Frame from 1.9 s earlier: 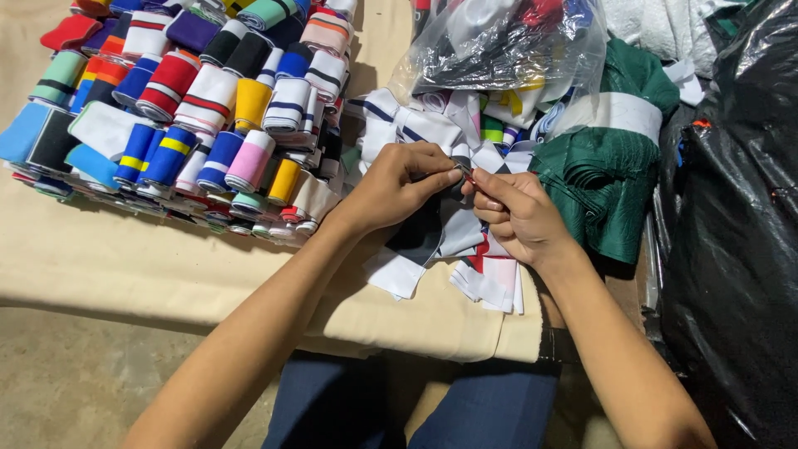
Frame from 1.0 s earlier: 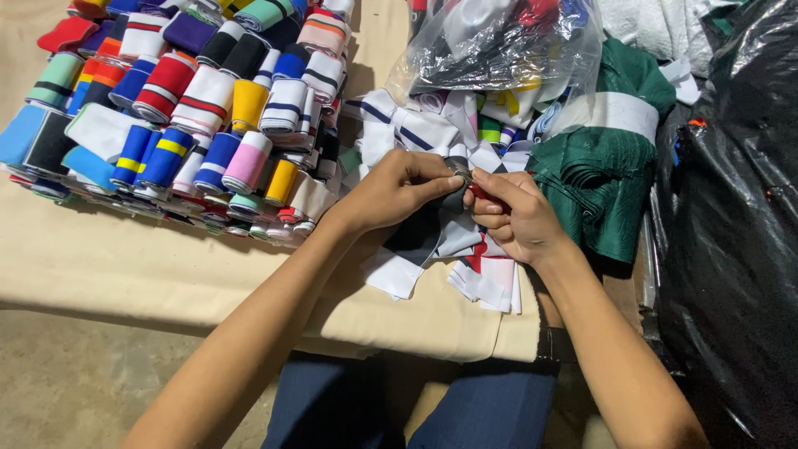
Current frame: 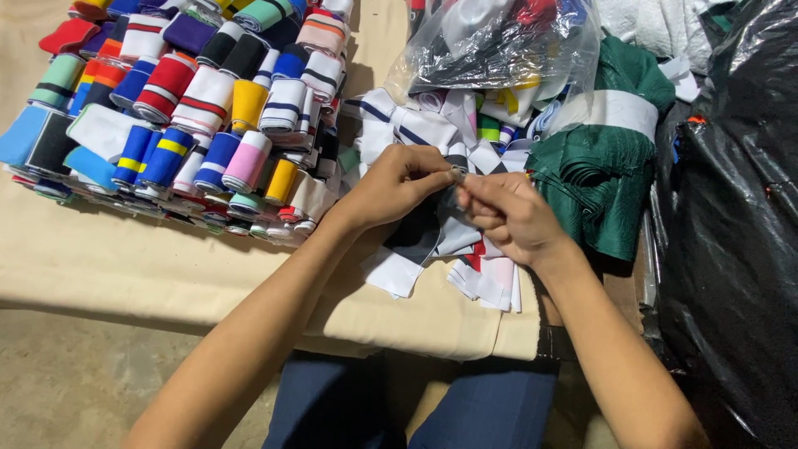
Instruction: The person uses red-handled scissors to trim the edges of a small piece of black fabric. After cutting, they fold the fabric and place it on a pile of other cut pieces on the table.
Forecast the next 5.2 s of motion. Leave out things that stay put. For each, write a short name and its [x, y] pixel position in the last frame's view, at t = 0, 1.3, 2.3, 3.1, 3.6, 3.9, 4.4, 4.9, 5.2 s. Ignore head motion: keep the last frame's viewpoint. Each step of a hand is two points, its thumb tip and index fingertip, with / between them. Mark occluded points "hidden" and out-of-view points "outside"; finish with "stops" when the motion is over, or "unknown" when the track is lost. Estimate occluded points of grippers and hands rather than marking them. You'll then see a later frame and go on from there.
black and grey fabric strip: [433, 218] [431, 205] [467, 181] [458, 172] [451, 202] [449, 192] [440, 183] [445, 177] [445, 174]
red-handled scissors: [470, 185] [465, 131] stops
left hand: [453, 174]/[465, 177] [431, 133]/[440, 121] [426, 114]/[435, 141] [461, 116]/[472, 95] [458, 96]/[480, 111] [479, 102]/[498, 119] [440, 86]/[464, 101] [447, 96]/[472, 98] [428, 90]/[441, 90]
right hand: [469, 174]/[462, 206] [473, 195]/[461, 205] [505, 165]/[484, 172] [472, 160]/[468, 150] [461, 200]/[460, 202] [463, 165]/[461, 171] [467, 196]/[463, 204] [461, 180]/[463, 193] [480, 191]/[479, 202]

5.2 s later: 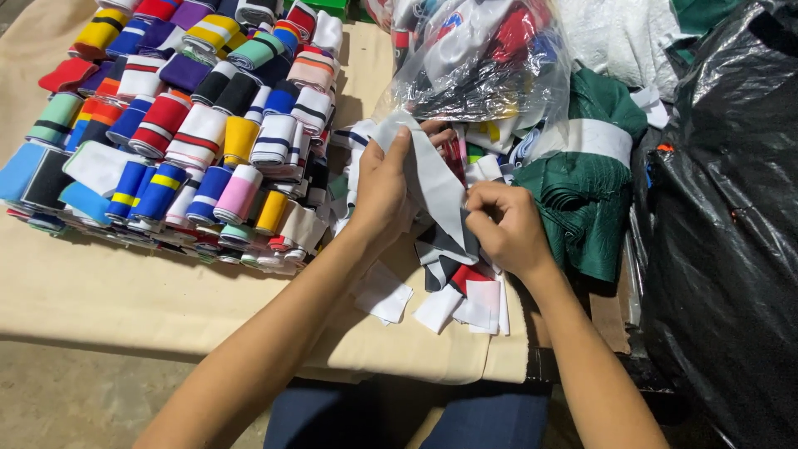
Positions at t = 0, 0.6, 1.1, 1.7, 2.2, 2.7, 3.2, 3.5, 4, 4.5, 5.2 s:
black and grey fabric strip: [439, 200] [444, 215] [452, 220] [450, 211] [456, 218] [461, 218] [461, 214] [454, 215] [454, 214] [444, 208] [434, 200]
left hand: [421, 121]/[433, 121] [459, 152]/[484, 147] [430, 135]/[461, 148] [455, 144]/[483, 134] [464, 157]/[469, 157] [479, 171]/[492, 155] [459, 160]/[470, 146] [452, 159]/[465, 156] [460, 160]/[467, 162] [434, 146]/[441, 151] [407, 122]/[413, 123]
right hand: [473, 215]/[473, 226] [458, 205]/[457, 211] [487, 184]/[479, 189] [461, 171]/[461, 168] [464, 171]/[466, 167] [477, 175]/[488, 160] [476, 165]/[481, 163] [475, 166]/[474, 179] [473, 159]/[483, 149] [451, 175]/[454, 185] [445, 194]/[450, 222]

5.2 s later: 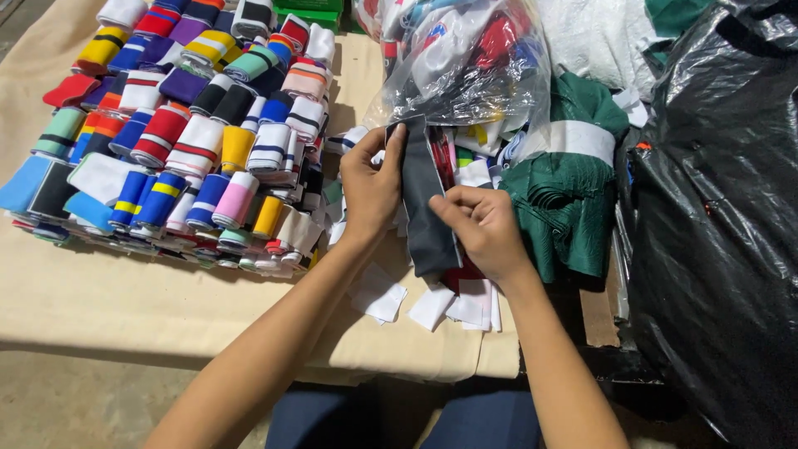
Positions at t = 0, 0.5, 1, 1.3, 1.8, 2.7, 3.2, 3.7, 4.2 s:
black and grey fabric strip: [424, 202] [431, 218] [429, 221] [429, 221] [430, 218] [430, 221] [428, 216] [429, 212] [433, 209]
left hand: [396, 128]/[403, 129] [448, 159]/[452, 157] [435, 165]/[447, 156] [433, 166]/[449, 163] [445, 165]/[455, 159] [432, 162]/[446, 156] [435, 168]/[446, 147] [425, 159]/[441, 143] [430, 160]/[438, 145]
right hand: [433, 196]/[439, 222] [460, 168]/[466, 160] [458, 171]/[460, 161] [469, 170]/[460, 171] [461, 165]/[465, 146] [457, 172]/[452, 157] [448, 168]/[461, 142] [450, 161]/[452, 145] [458, 162]/[452, 152]

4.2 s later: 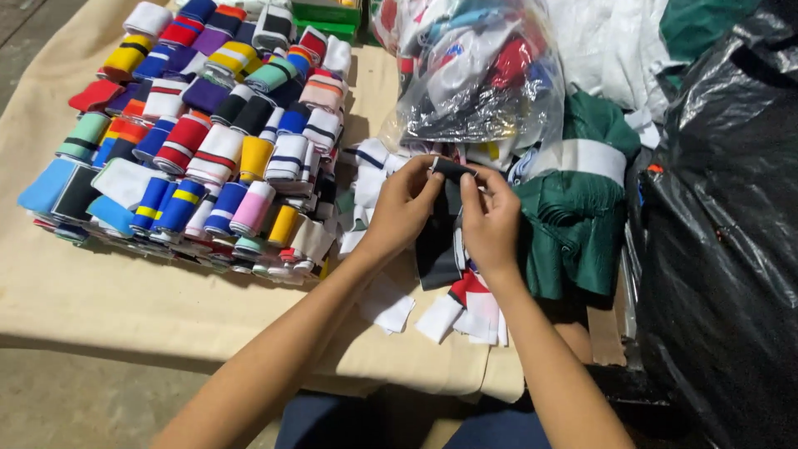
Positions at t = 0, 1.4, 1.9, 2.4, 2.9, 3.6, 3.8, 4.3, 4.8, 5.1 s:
black and grey fabric strip: [441, 221] [433, 234] [431, 249] [427, 249] [431, 241] [433, 222] [431, 218] [432, 221] stops
left hand: [440, 173]/[448, 158] [418, 197]/[425, 168] [419, 236]/[418, 205] [416, 230]/[423, 216] [416, 215]/[426, 200] [420, 183]/[430, 162] [417, 185]/[412, 156] [422, 188]/[424, 154] [419, 191]/[427, 164] [414, 191]/[431, 175]
right hand: [468, 175]/[462, 166] [452, 201]/[445, 193] [436, 239]/[441, 220] [444, 232]/[446, 220] [442, 218]/[442, 206] [448, 195]/[444, 181] [457, 194]/[461, 165] [447, 191]/[446, 175] [446, 195]/[446, 180] [448, 196]/[444, 184]

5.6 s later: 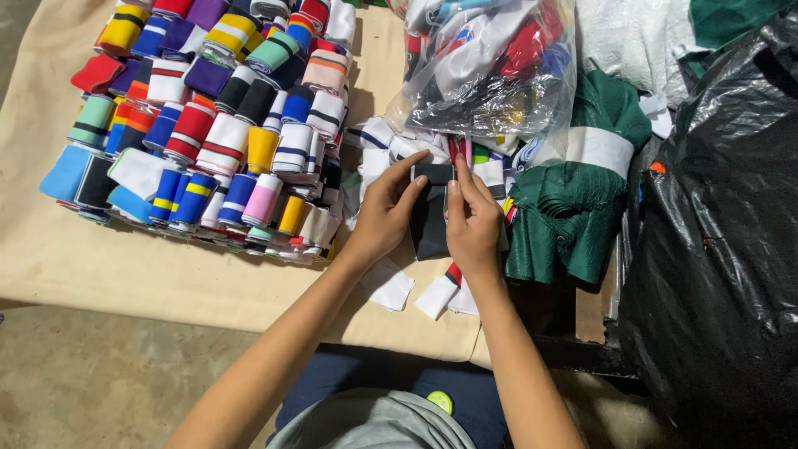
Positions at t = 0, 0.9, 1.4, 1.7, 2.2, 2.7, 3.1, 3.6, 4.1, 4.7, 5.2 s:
black and grey fabric strip: [431, 206] [432, 210] [426, 195] [428, 197] [435, 196] [443, 194] [439, 199] [435, 200] stops
left hand: [421, 178]/[427, 148] [426, 168]/[442, 160] [417, 166]/[422, 131] [421, 168]/[433, 141] [425, 167]/[439, 148] [446, 195]/[442, 180] [432, 168]/[434, 188] [430, 171]/[436, 186] [440, 177]/[434, 173] [439, 176]/[439, 162] [442, 187]/[438, 167]
right hand: [455, 185]/[457, 157] [448, 180]/[450, 167] [444, 187]/[446, 152] [442, 178]/[446, 157] [454, 172]/[459, 156] [466, 168]/[474, 152] [460, 173]/[468, 158] [463, 173]/[460, 169] [450, 185]/[453, 166] [451, 185]/[450, 177] [450, 187]/[453, 174]

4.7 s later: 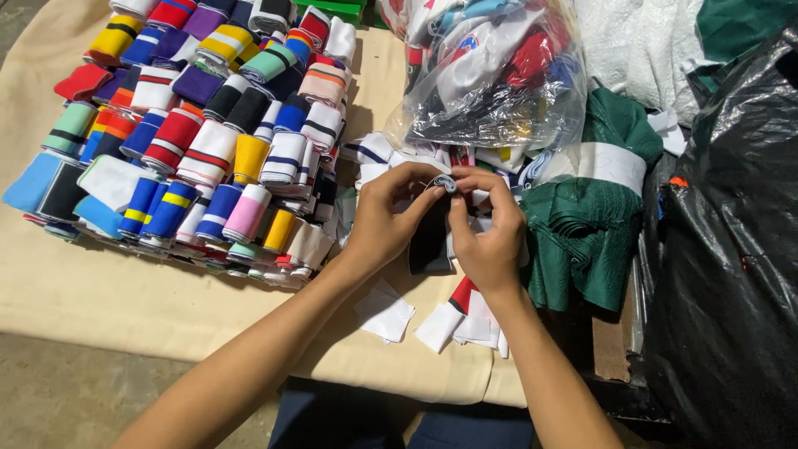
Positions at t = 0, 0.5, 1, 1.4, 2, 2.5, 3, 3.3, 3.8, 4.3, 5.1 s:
black and grey fabric strip: [435, 218] [436, 217] [434, 217] [436, 217] [437, 209] [433, 209] [441, 207] [445, 200] [435, 201] [442, 184] [448, 180]
left hand: [443, 187]/[443, 172] [446, 199]/[442, 177] [437, 190]/[440, 167] [438, 192]/[442, 179] [442, 184]/[442, 169] [434, 185]/[435, 172] [437, 189]/[437, 156] [451, 194]/[447, 167] [434, 184]/[434, 170] stops
right hand: [456, 196]/[455, 187] [454, 200]/[458, 185] [452, 197]/[453, 195] [460, 200]/[450, 175] [456, 190]/[459, 178] [448, 200]/[452, 185] [463, 189]/[458, 172] [453, 188]/[465, 180] [459, 192]/[457, 184] [459, 185]/[467, 175] [452, 193]/[461, 181]

